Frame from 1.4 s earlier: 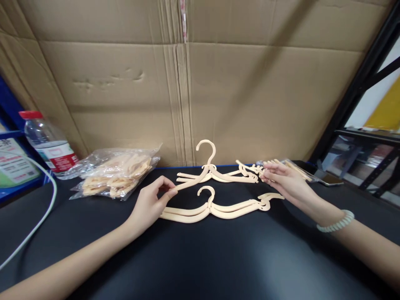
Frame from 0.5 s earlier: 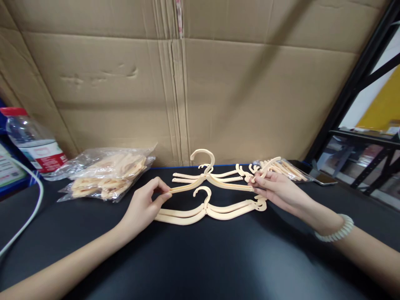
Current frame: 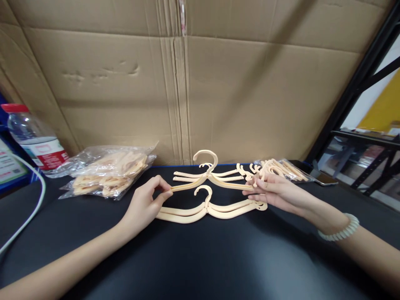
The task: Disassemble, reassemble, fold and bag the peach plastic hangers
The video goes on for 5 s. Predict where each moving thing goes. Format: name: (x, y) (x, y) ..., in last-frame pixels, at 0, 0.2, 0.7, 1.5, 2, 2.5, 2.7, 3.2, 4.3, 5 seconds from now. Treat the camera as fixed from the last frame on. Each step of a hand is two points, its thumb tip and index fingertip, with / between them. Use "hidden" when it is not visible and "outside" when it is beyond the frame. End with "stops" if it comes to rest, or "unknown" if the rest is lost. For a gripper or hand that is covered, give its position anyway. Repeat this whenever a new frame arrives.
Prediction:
peach plastic hanger: (208, 176) (209, 176) (209, 178) (210, 172) (207, 200) (208, 218) (208, 217) (209, 216) (208, 215) (210, 210)
peach hanger end clip: (263, 173) (261, 173) (259, 174) (264, 171) (269, 181) (268, 210) (268, 209) (266, 208) hidden hidden
left hand: (171, 190)/(167, 193) (171, 190)/(168, 193) (171, 190)/(168, 194) (177, 195)/(179, 190) (161, 218)/(157, 228) (163, 234)/(158, 242) (167, 230)/(161, 238) (165, 227)/(161, 233) unknown
right hand: (254, 180)/(256, 184) (253, 181)/(257, 187) (252, 185)/(258, 189) (251, 181)/(259, 184) (269, 175)/(268, 177) (276, 210)/(272, 206) (274, 211)/(272, 206) (271, 211)/(272, 205) (240, 228)/(229, 209) (239, 219)/(228, 203)

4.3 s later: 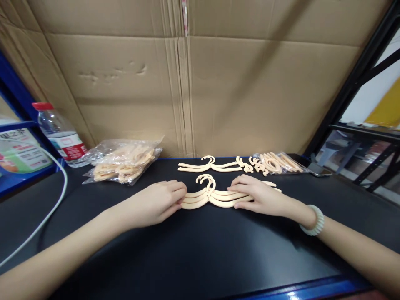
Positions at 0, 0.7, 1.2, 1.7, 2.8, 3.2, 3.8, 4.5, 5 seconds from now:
peach plastic hanger: (209, 167) (209, 167) (209, 167) (209, 167) (209, 167) (206, 170) (205, 163) (209, 155) (212, 163)
peach hanger end clip: hidden hidden hidden hidden hidden hidden (247, 167) (258, 154) (249, 158)
right hand: (235, 206)/(226, 192) (235, 200)/(226, 188) (235, 200)/(227, 188) (235, 198)/(228, 186) (248, 171)/(241, 169) (249, 172)/(244, 174) (251, 171)/(246, 176) (259, 152)/(256, 151) (253, 160)/(251, 162)

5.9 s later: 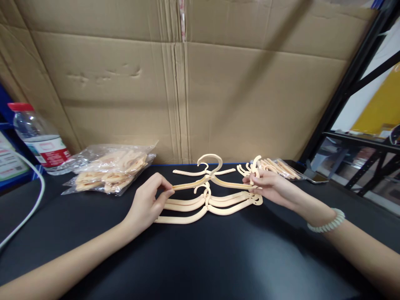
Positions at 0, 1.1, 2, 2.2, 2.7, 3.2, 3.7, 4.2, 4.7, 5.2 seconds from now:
peach plastic hanger: (207, 207) (207, 207) (207, 207) (207, 207) (207, 207) (207, 207) (207, 207) (207, 207) (207, 207) (204, 194)
peach plastic hanger: (210, 177) (209, 173) (209, 176) (209, 176) (210, 176) (207, 171) (202, 195) (210, 215) (205, 199) (204, 199)
peach plastic hanger: (207, 201) (207, 201) (207, 201) (207, 201) (207, 201) (207, 201) (207, 201) (207, 201) (207, 201) (204, 190)
peach plastic hanger: (206, 195) (206, 195) (206, 195) (206, 195) (206, 195) (206, 195) (206, 195) (206, 195) (206, 195) (203, 187)
peach hanger end clip: (254, 169) (259, 167) (253, 170) (252, 170) (253, 168) (259, 169) (261, 187) (264, 204) (255, 197) hidden
left hand: (171, 188)/(169, 193) (171, 186)/(168, 191) (169, 187)/(168, 191) (170, 187)/(168, 191) (170, 187)/(170, 193) (177, 195)/(180, 193) (164, 206)/(160, 215) (161, 226)/(165, 235) (167, 203)/(166, 210) (178, 209)/(179, 213)
right hand: (250, 177)/(255, 181) (252, 174)/(253, 175) (250, 179)/(253, 181) (250, 179)/(254, 180) (248, 180)/(253, 181) (249, 178)/(255, 179) (262, 178)/(258, 179) (265, 202)/(264, 202) (257, 194)/(259, 194) (242, 195)/(239, 191)

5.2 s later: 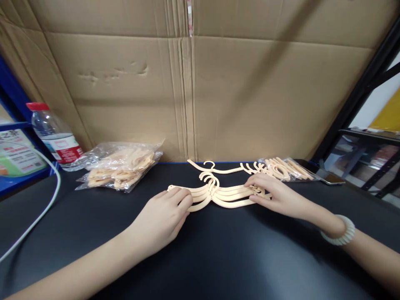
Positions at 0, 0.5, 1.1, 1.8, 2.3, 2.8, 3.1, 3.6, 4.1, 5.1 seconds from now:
left hand: (185, 208)/(186, 212) (180, 206)/(184, 210) (177, 204)/(179, 209) (186, 204)/(188, 210) (191, 208)/(195, 213) (188, 203)/(189, 209) (176, 189)/(181, 186) (190, 172)/(194, 168) (202, 172)/(204, 166) (192, 174)/(191, 173)
right hand: (251, 195)/(247, 191) (247, 200)/(247, 203) (248, 198)/(248, 203) (247, 199)/(249, 200) (248, 196)/(251, 201) (262, 173)/(263, 185) (262, 170)/(262, 180) (252, 167)/(252, 169) (251, 171)/(253, 167) (255, 165)/(257, 163)

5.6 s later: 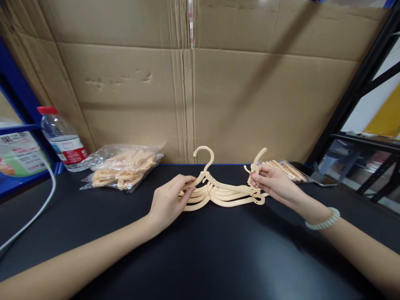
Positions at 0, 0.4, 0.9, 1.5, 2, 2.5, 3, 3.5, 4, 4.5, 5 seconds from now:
peach plastic hanger: (210, 195) (210, 195) (210, 195) (210, 195) (210, 195) (210, 195) (210, 195) (210, 195) (210, 195) (210, 187) (211, 185)
peach plastic hanger: (210, 198) (210, 198) (210, 198) (210, 198) (210, 198) (210, 198) (210, 198) (210, 198) (210, 198) (209, 191) (210, 189)
peach plastic hanger: (205, 173) (203, 173) (206, 178) (207, 184) (206, 182) (201, 174) (206, 188) (207, 203) (207, 195) (208, 194) (209, 193)
peach plastic hanger: (209, 191) (209, 191) (209, 191) (209, 191) (209, 191) (209, 191) (209, 191) (209, 191) (209, 191) (210, 183) (211, 182)
peach plastic hanger: (209, 187) (209, 187) (209, 187) (209, 187) (209, 187) (209, 187) (209, 187) (209, 187) (209, 187) (210, 180) (211, 178)
peach hanger end clip: (256, 164) (262, 170) (257, 175) (255, 176) (255, 175) (258, 174) (258, 185) (263, 204) (258, 198) (267, 195) (265, 191)
left hand: (192, 188)/(195, 182) (191, 187)/(193, 182) (192, 188)/(194, 185) (193, 190)/(195, 189) (191, 190)/(194, 187) (190, 187)/(192, 183) (186, 193)/(186, 195) (187, 213)/(189, 218) (191, 200)/(189, 204) (206, 216)/(205, 189) (208, 213)/(205, 187)
right hand: (250, 177)/(254, 176) (250, 178)/(251, 177) (248, 182)/(251, 186) (246, 184)/(252, 189) (244, 183)/(249, 186) (250, 175)/(250, 177) (265, 182)/(265, 181) (269, 199)/(269, 198) (266, 195)/(266, 195) (232, 207)/(229, 184) (233, 203)/(228, 182)

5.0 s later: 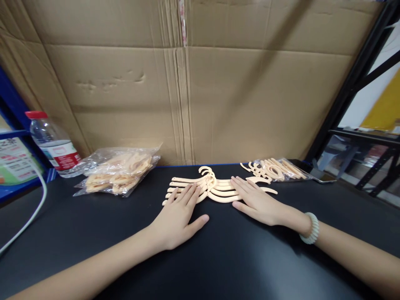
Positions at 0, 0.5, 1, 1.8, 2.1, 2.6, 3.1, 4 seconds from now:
peach hanger end clip: hidden hidden (263, 176) (267, 176) (273, 177) (277, 176) (274, 178) (242, 192)
left hand: (207, 216)/(203, 189) (208, 214)/(202, 187) (207, 224)/(218, 222) (206, 224)/(218, 223) (206, 224)/(219, 223) (206, 224)/(218, 224) (207, 224)/(219, 224) (221, 226)/(222, 211)
right hand: (232, 204)/(228, 182) (232, 203)/(228, 181) (234, 203)/(225, 186) (265, 171)/(262, 173) (269, 181)/(270, 182) (268, 183)/(272, 185) (273, 181)/(270, 185) (236, 192)/(237, 191)

